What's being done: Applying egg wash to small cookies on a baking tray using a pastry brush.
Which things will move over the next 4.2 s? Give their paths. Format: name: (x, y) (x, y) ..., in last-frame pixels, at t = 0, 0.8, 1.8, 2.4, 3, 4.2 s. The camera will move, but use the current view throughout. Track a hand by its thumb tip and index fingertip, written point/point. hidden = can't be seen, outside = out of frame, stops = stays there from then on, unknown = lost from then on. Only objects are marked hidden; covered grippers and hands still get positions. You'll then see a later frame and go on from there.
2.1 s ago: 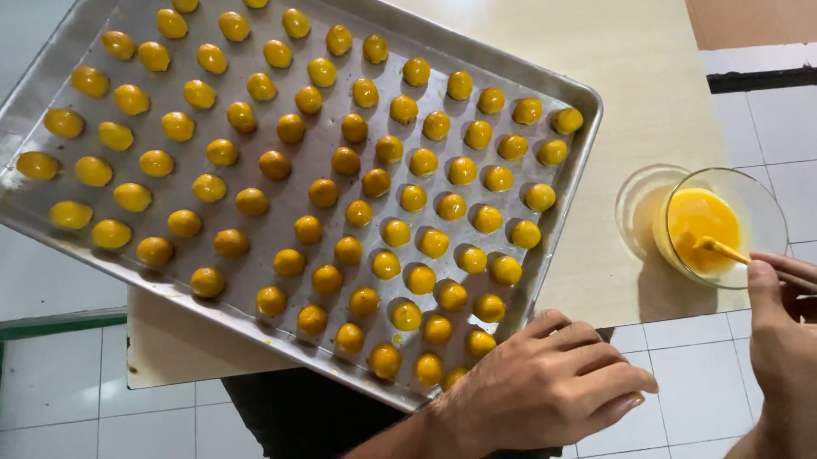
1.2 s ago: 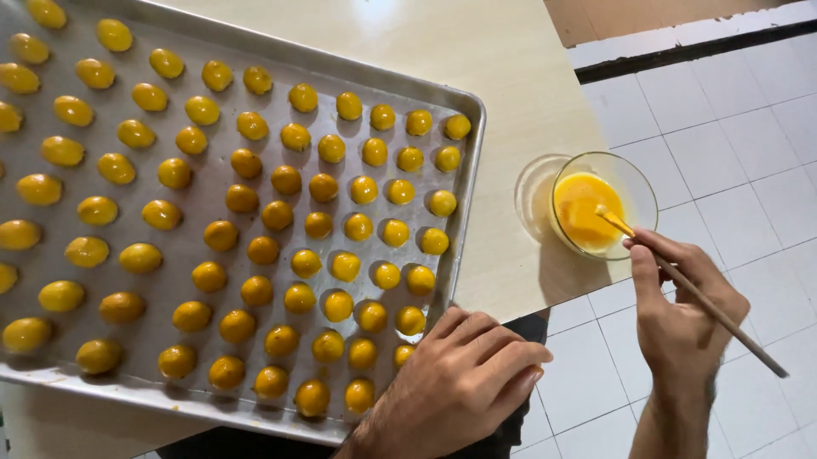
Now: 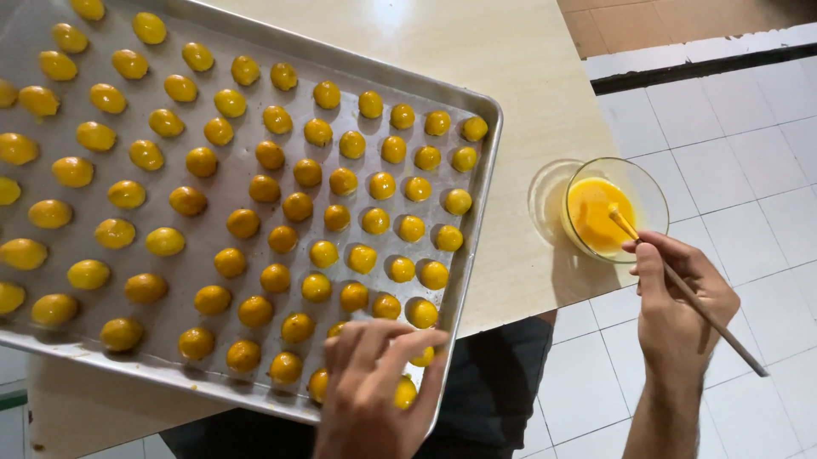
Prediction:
metal baking tray of cookies: (236, 204) (228, 204) (227, 228) (242, 232) (229, 242) (329, 173)
wooden-handled pastry brush: (688, 292) (667, 307) (563, 190) (560, 117) (523, 91) (611, 282)
left hand: (438, 351)/(438, 339) (459, 326)/(448, 316) (448, 318)/(441, 316) (441, 320)/(430, 321) (177, 405)/(173, 423) (135, 173)/(138, 186)
right hand: (644, 243)/(640, 234) (630, 254)/(632, 245) (512, 176)/(505, 174) (506, 113)/(502, 117) (477, 89)/(470, 94) (565, 250)/(557, 250)

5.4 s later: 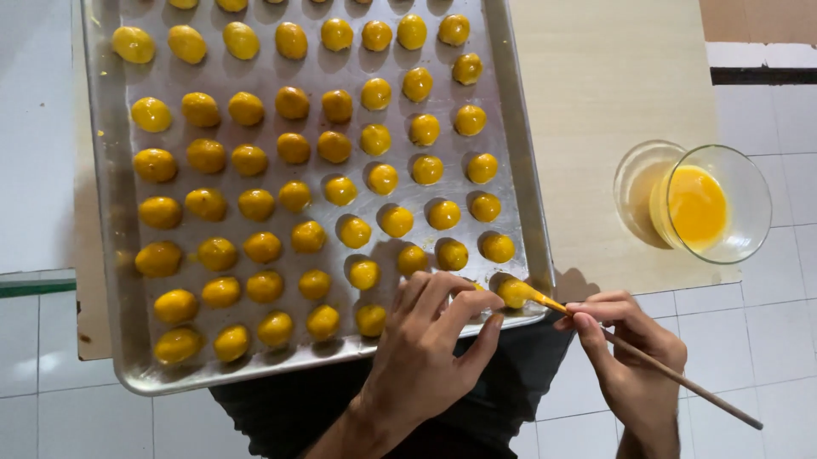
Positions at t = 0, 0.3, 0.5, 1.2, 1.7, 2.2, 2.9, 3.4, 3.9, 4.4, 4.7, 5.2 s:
wooden-handled pastry brush: (634, 353) (640, 361) (639, 354) (642, 368) (628, 361) (605, 343) (619, 304) (621, 313) (639, 341) (629, 352) (656, 344) (644, 338)
left hand: (496, 311)/(496, 306) (505, 311)/(503, 303) (513, 336)/(500, 319) (493, 301)/(488, 327) (488, 307)/(484, 333) (485, 306)/(482, 326) (484, 304)/(480, 327) (484, 304)/(479, 327) (484, 302)/(481, 325) (484, 303)/(481, 325) (483, 304)/(482, 324) (497, 328)/(502, 300)
right hand: (578, 318)/(575, 318) (575, 322)/(573, 316) (574, 316)/(571, 309) (566, 323)/(564, 312) (551, 326)/(547, 318) (529, 309)/(524, 296) (526, 287)/(524, 284) (539, 291)/(533, 288) (557, 319)/(552, 309) (550, 331)/(544, 319) (578, 322)/(574, 312) (573, 315)/(566, 305)

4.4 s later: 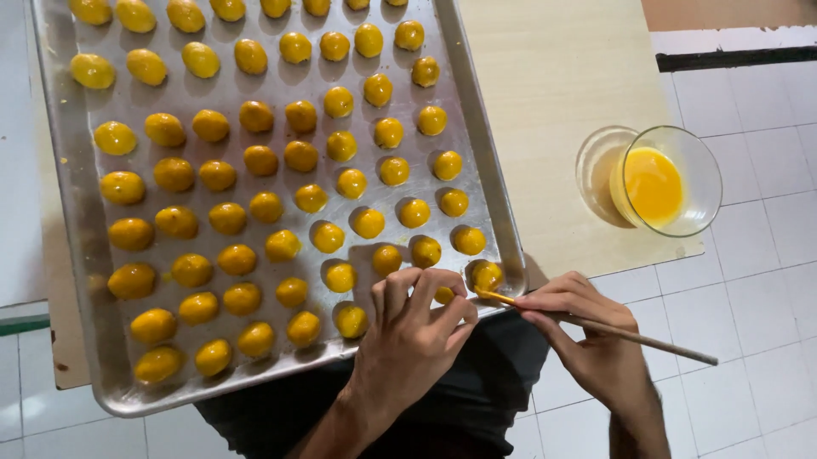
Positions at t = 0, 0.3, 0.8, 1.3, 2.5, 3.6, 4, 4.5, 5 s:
wooden-handled pastry brush: (597, 326) (622, 317) (613, 312) (612, 311) (602, 351) (620, 300) (638, 322) (619, 335) (612, 339)
left hand: (458, 293)/(456, 314) (458, 295)/(457, 313) (475, 317)/(476, 289) (477, 314)/(473, 292) (477, 319)/(469, 286) (473, 326)/(464, 285) stops
right hand: (524, 315)/(518, 304) (550, 303)/(546, 294) (546, 298)/(538, 288) (542, 290)/(536, 281) (528, 330)/(517, 310) (546, 284)/(539, 274) (554, 296)/(547, 287) (545, 308)/(537, 298) (533, 317)/(527, 307)

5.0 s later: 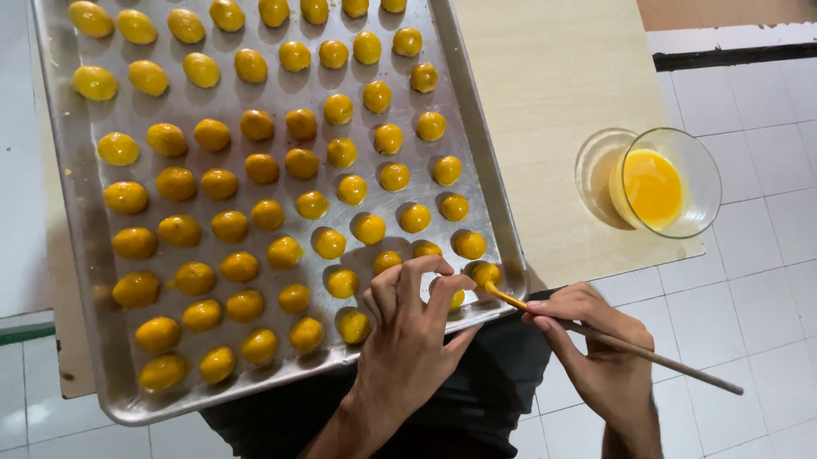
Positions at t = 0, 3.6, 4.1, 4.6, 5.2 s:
wooden-handled pastry brush: (613, 340) (751, 281) (748, 288) (749, 281) (763, 267)
left hand: (475, 327)/(463, 287) outside (635, 451)/(666, 455) (617, 429)/(620, 432) (651, 402)/(647, 409)
right hand: (533, 320)/(527, 310) (710, 237)/(706, 225) (705, 239)/(707, 226) (688, 233)/(692, 223) (729, 218)/(725, 209)

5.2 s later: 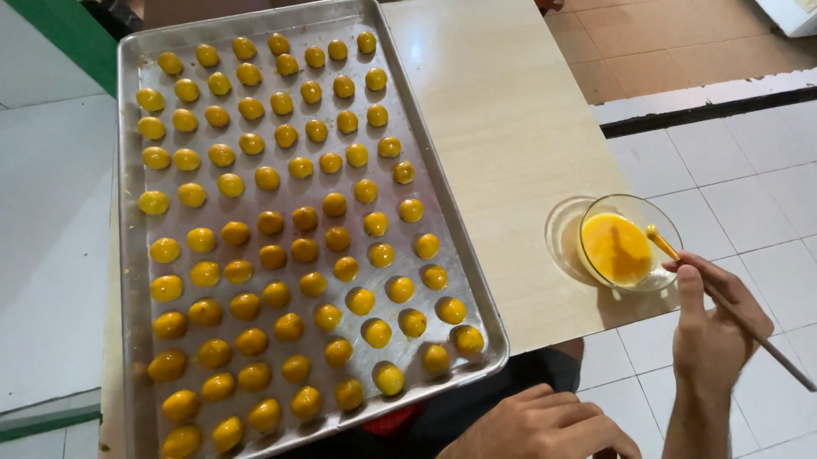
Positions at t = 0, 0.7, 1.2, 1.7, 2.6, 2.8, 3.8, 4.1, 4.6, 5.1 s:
wooden-handled pastry brush: (730, 310) (687, 323) (676, 324) (688, 331) (697, 338) (637, 348) (538, 403) (547, 412) (543, 367) (502, 410)
left hand: (616, 447)/(618, 455) (596, 410)/(587, 412) (580, 385)/(573, 387) (577, 380)/(577, 386) (516, 380)/(521, 382) (444, 379)/(452, 379) (372, 390)/(375, 399) (378, 388)/(380, 395) (381, 390)/(378, 400) (384, 388)/(382, 395)
right hand: (688, 266)/(684, 258) (631, 280)/(634, 267) (619, 279)/(625, 271) (631, 282)/(636, 269) (637, 282)/(637, 277) (577, 301)/(576, 293) (479, 375)/(476, 366) (481, 375)/(480, 368) (468, 348)/(469, 350) (435, 390)/(433, 384)

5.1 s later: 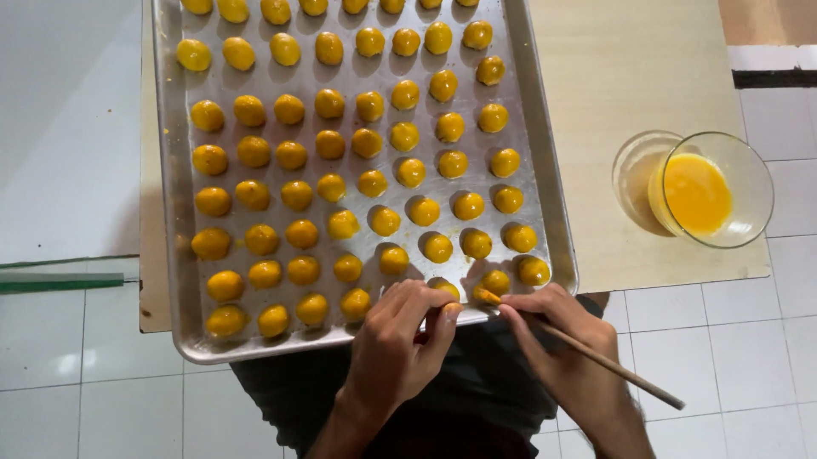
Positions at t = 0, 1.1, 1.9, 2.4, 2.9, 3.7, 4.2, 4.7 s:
wooden-handled pastry brush: (578, 347) (624, 341) (635, 301) (614, 292) (616, 311) (608, 306) (625, 312) (621, 333)
left hand: (452, 304)/(449, 311) (449, 302)/(446, 309) (454, 305)/(451, 314) (460, 294)/(464, 299) (457, 312)/(455, 323) (456, 314)/(446, 321) stops
right hand: (502, 316)/(501, 309) (537, 319)/(533, 310) (548, 277)/(545, 279) (530, 273)/(528, 268) (533, 281)/(532, 275) (529, 278)/(528, 272) (545, 282)/(541, 280) (535, 285)/(538, 279)

